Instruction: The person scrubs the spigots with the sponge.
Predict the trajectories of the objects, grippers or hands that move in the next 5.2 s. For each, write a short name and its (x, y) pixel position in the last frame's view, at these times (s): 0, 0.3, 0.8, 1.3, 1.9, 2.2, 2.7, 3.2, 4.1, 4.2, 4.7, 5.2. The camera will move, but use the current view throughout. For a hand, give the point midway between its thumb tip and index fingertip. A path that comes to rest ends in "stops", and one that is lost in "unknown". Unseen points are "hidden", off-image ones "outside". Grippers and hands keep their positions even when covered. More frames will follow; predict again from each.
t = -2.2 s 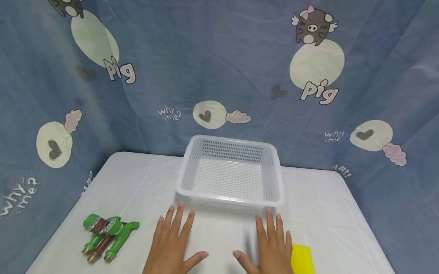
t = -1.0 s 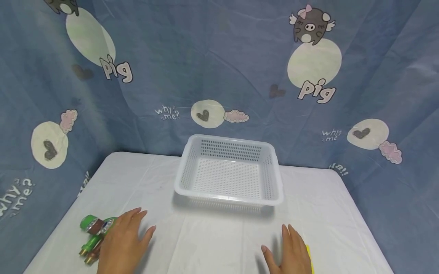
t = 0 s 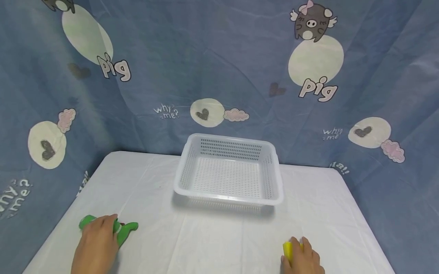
green spigot: (122, 231) (125, 232) (157, 221) (200, 214) (218, 220) (219, 216) (220, 212) (213, 208) (210, 212) (211, 212) (206, 211) (208, 209)
yellow sponge: (290, 251) (291, 251) (283, 252) (272, 244) (247, 232) (254, 218) (257, 200) (244, 202) (234, 206) (238, 204) (223, 209) (230, 194)
left hand: (110, 226) (115, 227) (150, 216) (188, 211) (206, 217) (206, 214) (204, 212) (198, 209) (198, 209) (198, 209) (197, 207) (195, 204)
right hand: (279, 248) (280, 248) (273, 235) (261, 232) (223, 234) (224, 228) (223, 221) (218, 225) (220, 217) (224, 214) (216, 217) (232, 204)

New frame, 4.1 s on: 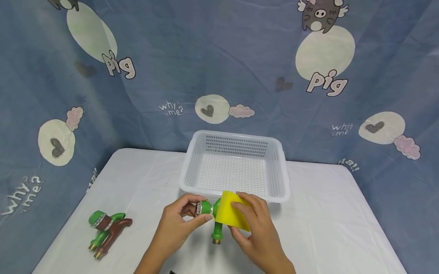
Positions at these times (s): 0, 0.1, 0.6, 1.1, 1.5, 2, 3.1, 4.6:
green spigot: (213, 212) (215, 212) (211, 210) (214, 208) (206, 203) (213, 205) (213, 205) (208, 200)
yellow sponge: (233, 211) (238, 209) (230, 212) (245, 199) (224, 209) (245, 199) (234, 207) (234, 217)
left hand: (202, 206) (203, 207) (201, 205) (200, 202) (199, 202) (198, 201) (197, 201) (193, 201)
right hand: (225, 215) (229, 212) (221, 215) (237, 202) (218, 214) (237, 202) (228, 205) (225, 219)

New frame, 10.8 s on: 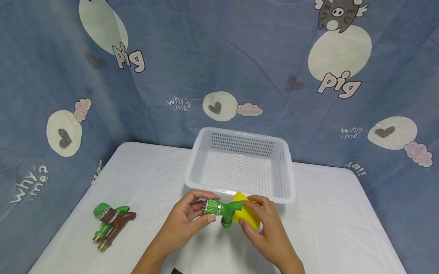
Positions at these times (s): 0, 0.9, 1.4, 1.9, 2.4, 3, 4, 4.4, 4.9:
green spigot: (224, 210) (221, 204) (219, 201) (216, 197) (215, 197) (217, 198) (215, 197) stops
yellow sponge: (246, 212) (245, 210) (243, 209) (250, 211) (242, 218) (240, 217) (237, 226) (235, 224) (233, 232)
left hand: (208, 206) (201, 198) (200, 198) (197, 196) (197, 197) (200, 199) stops
right hand: (234, 211) (234, 207) (235, 208) (241, 206) (233, 214) (231, 216) (227, 223) (226, 222) (224, 228)

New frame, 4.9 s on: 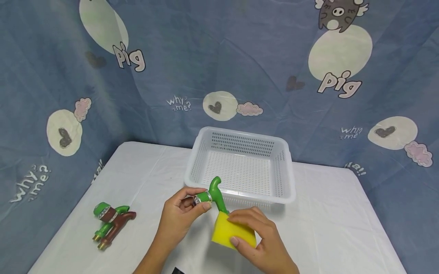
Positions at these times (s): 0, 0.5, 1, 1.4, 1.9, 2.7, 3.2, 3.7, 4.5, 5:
green spigot: (213, 196) (212, 194) (221, 201) (216, 196) (219, 198) (225, 205) (226, 225) (232, 232) (232, 228) (232, 227)
yellow sponge: (233, 231) (242, 225) (249, 207) (245, 214) (247, 211) (252, 207) (250, 220) (251, 223) (245, 224) (246, 223)
left hand: (203, 197) (201, 197) (208, 205) (203, 201) (204, 199) (209, 203) (221, 222) (219, 226) (215, 220) (216, 219)
right hand: (223, 228) (233, 219) (242, 201) (234, 207) (239, 204) (243, 204) (239, 218) (238, 216) (232, 216) (233, 219)

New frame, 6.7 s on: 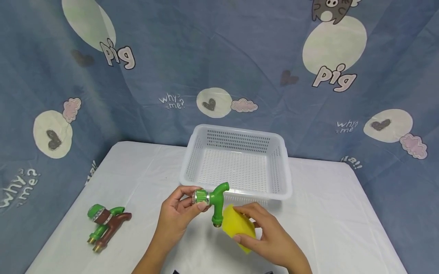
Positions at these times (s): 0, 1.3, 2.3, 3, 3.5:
green spigot: (214, 200) (219, 191) (259, 177) (263, 180) (264, 181)
yellow sponge: (239, 228) (263, 215) (294, 215) (290, 222) (292, 222)
left hand: (197, 198) (203, 187) (245, 176) (248, 178) (220, 161)
right hand: (227, 219) (254, 208) (284, 207) (280, 212) (283, 212)

